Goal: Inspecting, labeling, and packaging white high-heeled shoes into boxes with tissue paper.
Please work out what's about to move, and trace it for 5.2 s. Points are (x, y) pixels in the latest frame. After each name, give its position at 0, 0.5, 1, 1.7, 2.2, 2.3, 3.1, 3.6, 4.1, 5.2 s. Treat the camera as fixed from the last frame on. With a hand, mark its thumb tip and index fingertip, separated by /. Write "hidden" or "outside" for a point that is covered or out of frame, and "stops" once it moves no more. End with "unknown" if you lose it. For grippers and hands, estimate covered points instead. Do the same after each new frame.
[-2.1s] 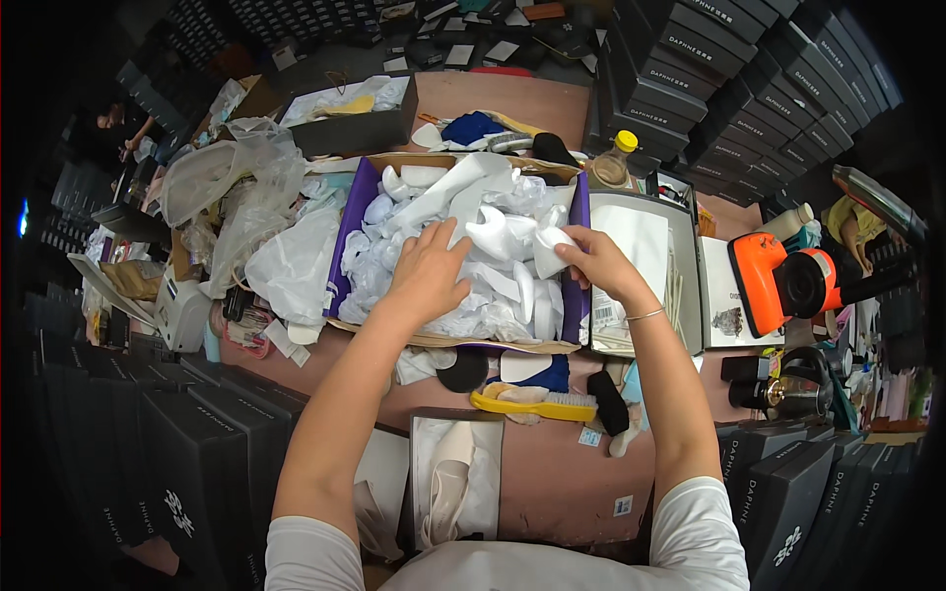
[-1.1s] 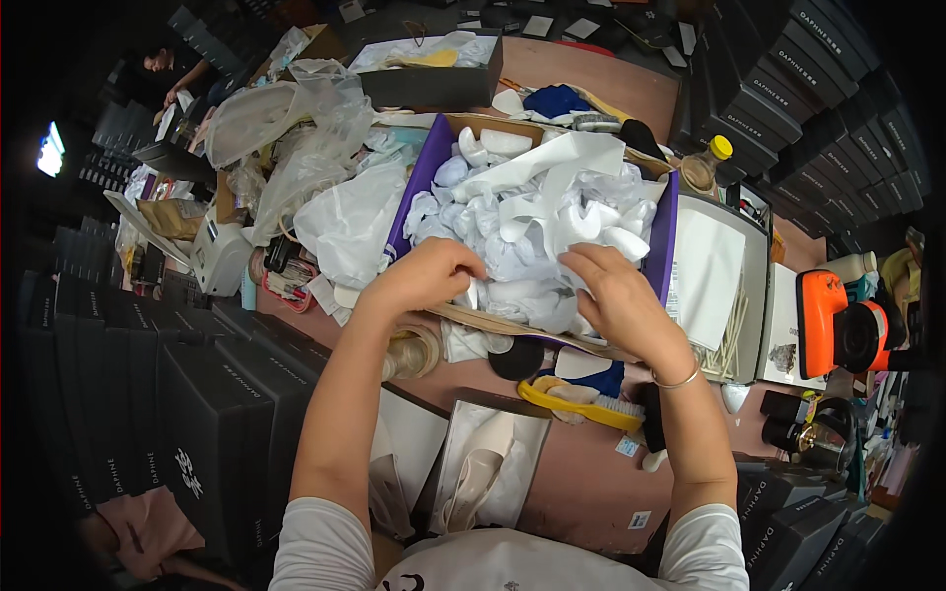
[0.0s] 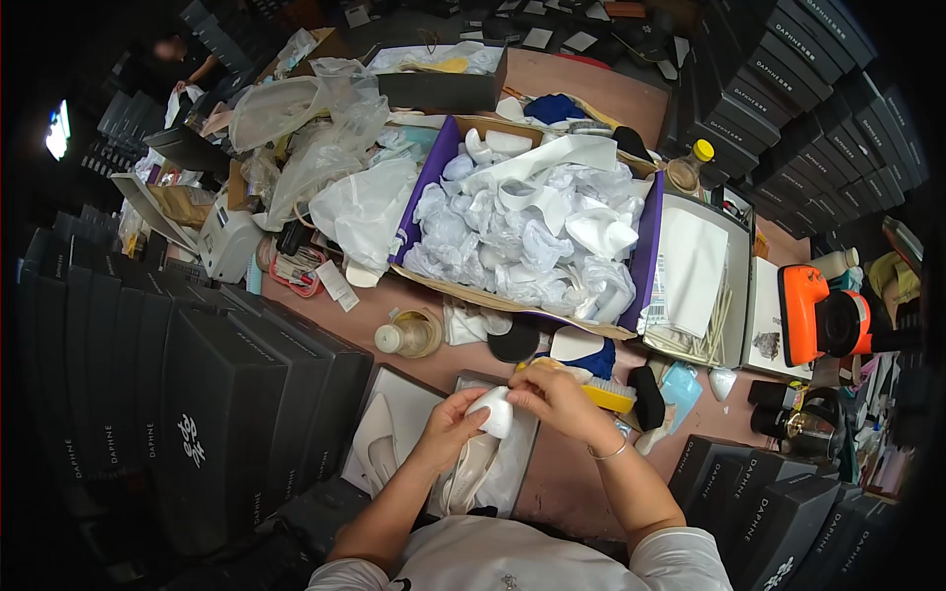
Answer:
white shoe toe insert: (494, 412) (490, 433) hidden hidden hidden hidden hidden hidden hidden hidden
white tissue paper sheet: hidden hidden hidden hidden hidden (507, 282) (511, 412) (507, 450) (482, 452) (534, 449)
large crumpled white tissue paper: (596, 281) (552, 269) (534, 277) (618, 253) (599, 270) (599, 270) (599, 270) (599, 270) (599, 270) hidden
left hand: (486, 412)/(492, 393) (494, 439)/(491, 416) (512, 268)/(514, 249) (502, 372)/(504, 363) (506, 404)/(508, 394) (507, 406)/(508, 395) (505, 425)/(507, 403) (458, 440)/(459, 431) (460, 447)/(458, 434) (495, 444)/(489, 417)
right hand: (516, 390)/(519, 377) (568, 258)/(568, 267) (573, 258)/(571, 275) (580, 267)/(585, 265) (551, 286)/(547, 283) (528, 283)/(523, 280) (535, 413)/(534, 414) (556, 448)/(558, 442) (503, 452)/(499, 445) (575, 459)/(571, 453)

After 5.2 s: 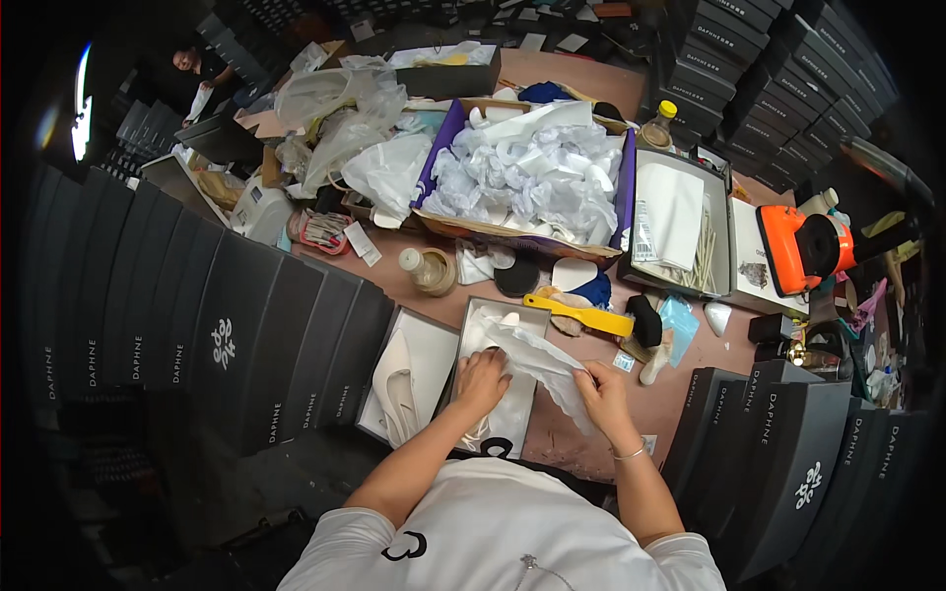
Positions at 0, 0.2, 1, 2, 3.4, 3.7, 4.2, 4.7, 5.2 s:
white shoe toe insert: hidden (504, 369) (514, 396) (510, 404) (481, 373) (483, 372) (490, 375) (495, 381) (496, 398)
white tissue paper sheet: (542, 365) (559, 357) (496, 370) (511, 393) (489, 370) (485, 371) (490, 375) (495, 381) (496, 404)
left hand: (508, 378)/(502, 351) (507, 379)/(512, 359) (475, 368)/(492, 358) (505, 418)/(510, 390) (477, 383)/(476, 357) (481, 382)/(485, 363) (490, 395)/(484, 362) (483, 383)/(495, 370) (492, 401)/(497, 375)
right hand: (581, 372)/(578, 370) (592, 379)/(590, 374) (529, 392)/(520, 375) (537, 395)/(539, 378) (507, 378)/(510, 374) (484, 396)/(487, 388) (485, 411)/(485, 403) (473, 428)/(473, 418) (503, 398)/(504, 380)

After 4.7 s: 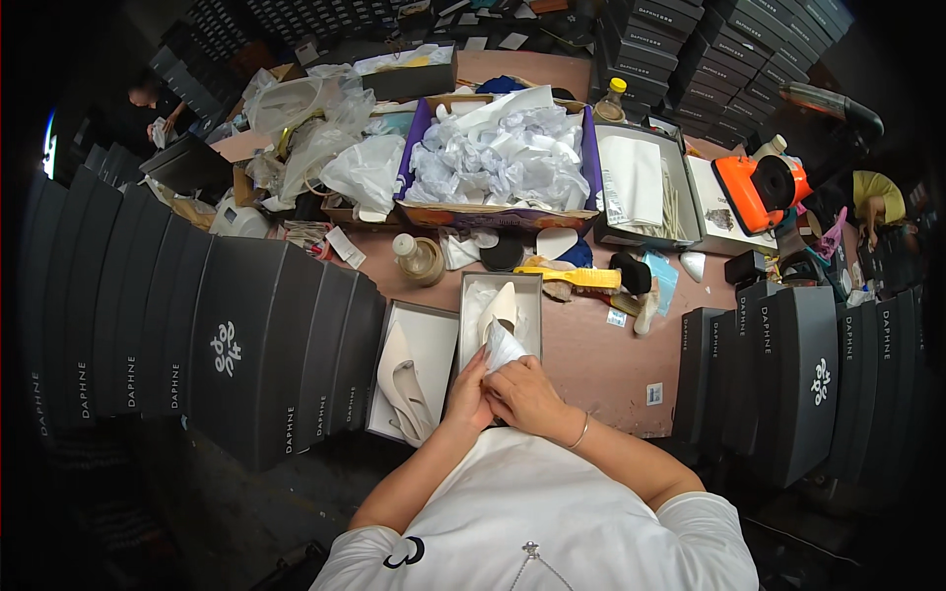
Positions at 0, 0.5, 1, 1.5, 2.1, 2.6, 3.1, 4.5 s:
white pointed high-heeled shoe: (500, 313) (500, 313) (500, 313) (500, 313) (500, 313) (500, 313) (500, 313) (500, 341)
white shoe toe insert: (501, 350) (506, 365) (525, 379) (527, 382) (506, 363) (510, 356) (514, 373) (507, 342)
white tissue paper sheet: (501, 350) (508, 371) (527, 383) (528, 382) (506, 363) (510, 356) (516, 373) (507, 342)
left hand: (488, 357)/(497, 343) (502, 370)/(501, 347) (523, 394)/(515, 354) (529, 382)/(514, 360) (510, 364)/(503, 357) (510, 372)/(506, 350) (488, 383)/(494, 368) (500, 372)/(491, 362)
right hand: (490, 399)/(489, 388) (516, 360)/(512, 343) (523, 332)/(515, 350) (525, 352)/(511, 355) (524, 373)/(525, 364) (521, 367)/(521, 339) (524, 374)/(523, 366) (510, 353)/(522, 334)

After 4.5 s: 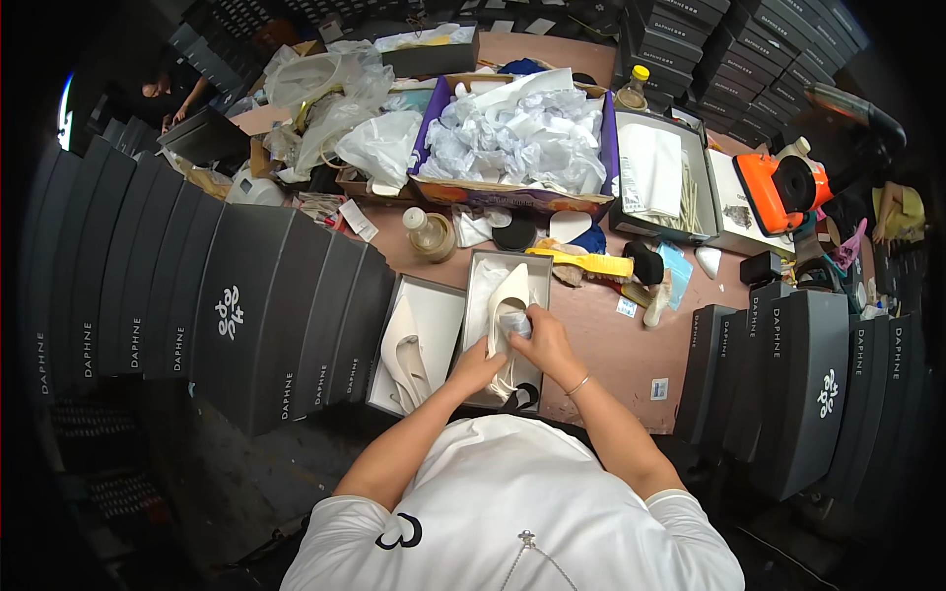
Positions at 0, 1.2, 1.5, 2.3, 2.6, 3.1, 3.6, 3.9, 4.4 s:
white pointed high-heeled shoe: (506, 322) (582, 340) stops
crumpled white tissue wad: hidden hidden hidden hidden (487, 146) (492, 163) (520, 330) (510, 357) (513, 351)
left hand: (503, 354)/(496, 343) (486, 363)/(484, 348) (502, 362)/(501, 350) (498, 356)/(497, 347) (504, 350)/(503, 341) (493, 283)/(473, 257) (497, 313)/(506, 296) (489, 360)/(500, 343) (471, 360)/(489, 350)
right hand: (515, 335)/(528, 317) (538, 243)/(536, 224) (509, 173)/(501, 172) (530, 190)/(525, 181) (473, 147)/(473, 131) (506, 189)/(500, 148) (528, 325)/(535, 283) (531, 344)/(522, 327) (534, 352)/(536, 322)

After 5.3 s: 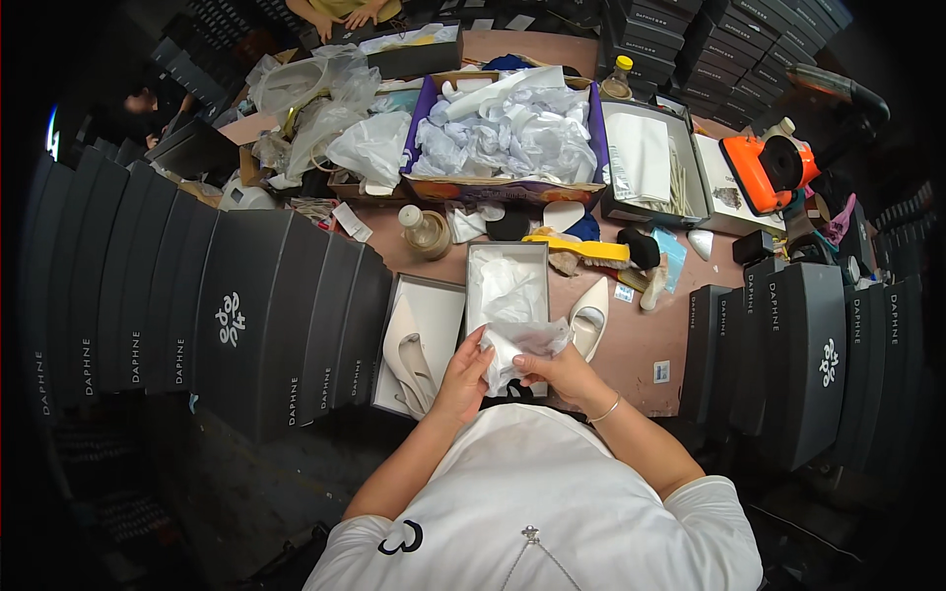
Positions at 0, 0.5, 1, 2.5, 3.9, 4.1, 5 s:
crumpled white tissue wad: (519, 349) (503, 344) (501, 358) (500, 351) (501, 356) (498, 357) (496, 382)
left hand: (490, 348)/(494, 329) (490, 353)/(489, 340) (486, 351)/(497, 343) (483, 353)/(481, 334) (492, 362)/(491, 345) (496, 362)/(497, 347) (487, 389)/(475, 362)
right hand: (519, 355)/(520, 337) (524, 375)/(505, 351) (516, 397)/(493, 389) (514, 386)/(490, 363) (512, 375)/(509, 351) (509, 379)/(504, 368) (498, 392)/(503, 385)

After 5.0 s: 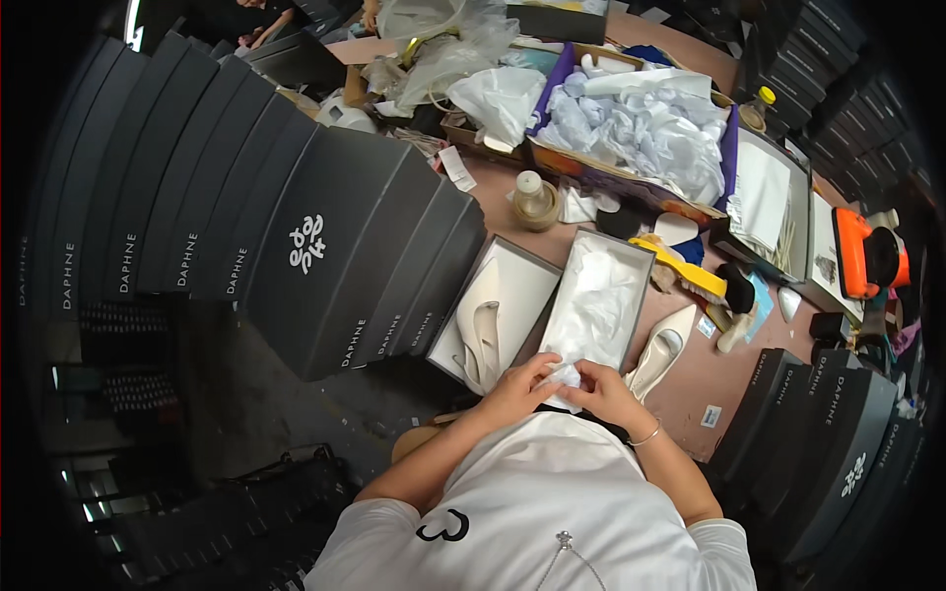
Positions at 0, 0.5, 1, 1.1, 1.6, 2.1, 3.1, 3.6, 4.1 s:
white pointed high-heeled shoe: (479, 325) (499, 337) (574, 393) (574, 391) (595, 374) (591, 375) (594, 381) (610, 397) (620, 373)
crumpled white tissue wad: (563, 378) (586, 310) (612, 291) (614, 292) (644, 297) (643, 285) (599, 354) (635, 363) hidden
left hand: (552, 382)/(548, 351) (501, 354)/(495, 318) (585, 364)/(584, 356) (588, 365)/(586, 357) (577, 330)/(570, 329) (609, 328)/(621, 334) (589, 381)/(586, 330) (613, 396)/(629, 355) (597, 386)/(595, 332)
right hand: (563, 389)/(569, 382) (592, 305)/(575, 287) (617, 289)/(605, 284) (620, 291)/(608, 284) (647, 294)/(633, 294) (650, 282)/(638, 276) (588, 368)/(608, 339) (621, 372)/(649, 362) (634, 344)/(675, 309)

